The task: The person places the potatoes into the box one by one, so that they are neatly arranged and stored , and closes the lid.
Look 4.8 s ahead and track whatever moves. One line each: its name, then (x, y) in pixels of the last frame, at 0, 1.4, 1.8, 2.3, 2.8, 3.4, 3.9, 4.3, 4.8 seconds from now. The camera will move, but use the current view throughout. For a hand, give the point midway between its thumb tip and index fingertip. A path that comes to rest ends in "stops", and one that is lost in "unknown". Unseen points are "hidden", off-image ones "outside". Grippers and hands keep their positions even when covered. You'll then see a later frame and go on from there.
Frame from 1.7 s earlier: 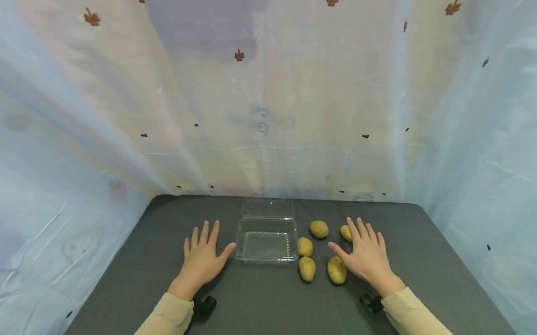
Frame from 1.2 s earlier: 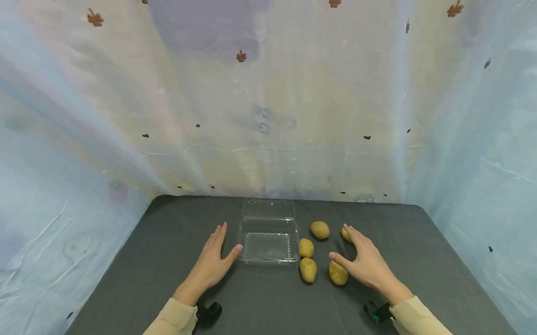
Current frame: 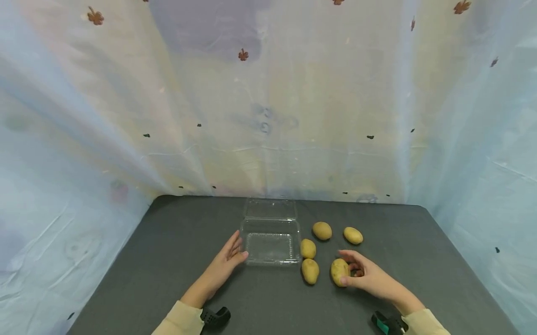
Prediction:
yellow potato: (340, 272) (340, 272) (340, 271) (339, 269) (336, 255) (316, 240) (294, 237) (278, 235) (270, 239)
right hand: (337, 265) (337, 273) (337, 272) (336, 270) (332, 256) (311, 241) (289, 237) (273, 236) (264, 239)

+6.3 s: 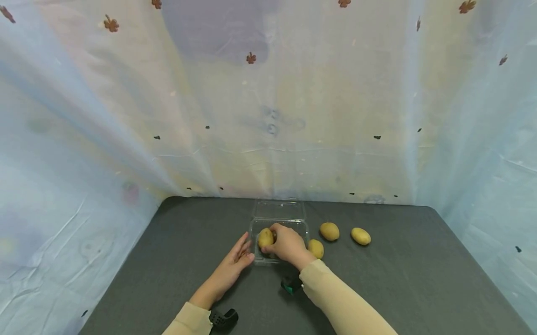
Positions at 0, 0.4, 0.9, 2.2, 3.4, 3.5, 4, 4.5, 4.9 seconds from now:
yellow potato: (330, 232) (330, 232) (330, 232) (330, 232) (330, 232) (330, 232) (330, 232) (330, 226) (314, 225)
right hand: (262, 241) (258, 240) (268, 234) (326, 231) (327, 231) (327, 231) (328, 235) (326, 229) (310, 230)

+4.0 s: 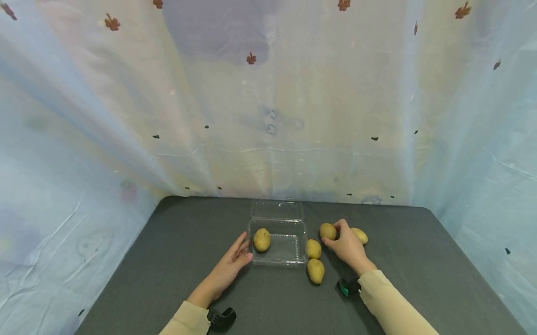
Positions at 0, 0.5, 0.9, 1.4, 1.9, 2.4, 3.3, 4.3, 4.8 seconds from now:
yellow potato: (328, 232) (328, 226) (313, 225) (288, 234) (279, 237) stops
right hand: (325, 235) (323, 229) (308, 230) (284, 239) (275, 242) (275, 242) (276, 244) (284, 233) (304, 233)

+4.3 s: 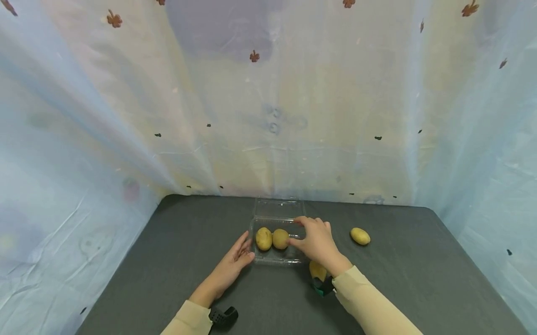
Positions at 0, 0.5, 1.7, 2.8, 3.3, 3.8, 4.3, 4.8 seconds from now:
right hand: (286, 232) (307, 233) (315, 245) (310, 247) stops

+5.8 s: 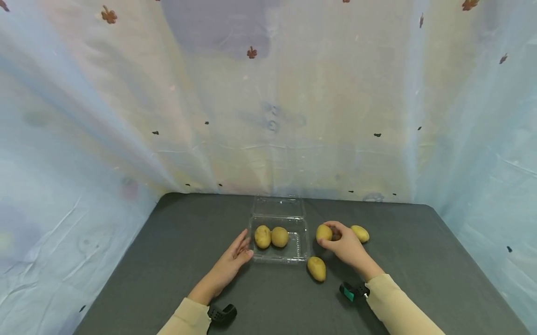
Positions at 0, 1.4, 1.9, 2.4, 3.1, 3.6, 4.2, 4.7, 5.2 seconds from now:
yellow potato: (324, 234) (292, 232) (294, 234) stops
right hand: (317, 234) (286, 232) (286, 234) (287, 238) (290, 238) (299, 231) (314, 249) (316, 266) (312, 270)

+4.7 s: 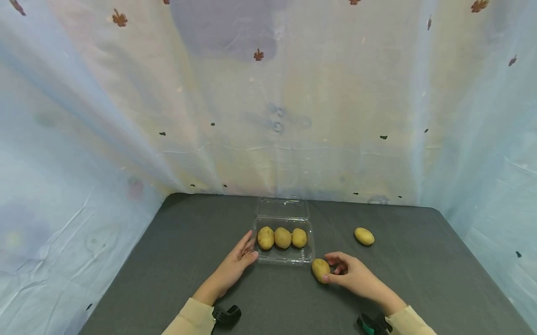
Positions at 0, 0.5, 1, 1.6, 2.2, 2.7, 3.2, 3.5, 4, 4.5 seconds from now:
yellow potato: (321, 270) (320, 270) (321, 270) (319, 272) (329, 265) (337, 247) (327, 240) (318, 237) (304, 238) (297, 240)
right hand: (321, 268) (317, 272) (315, 271) (314, 276) (324, 267) (331, 248) (321, 239) (313, 237) (299, 238) (290, 240)

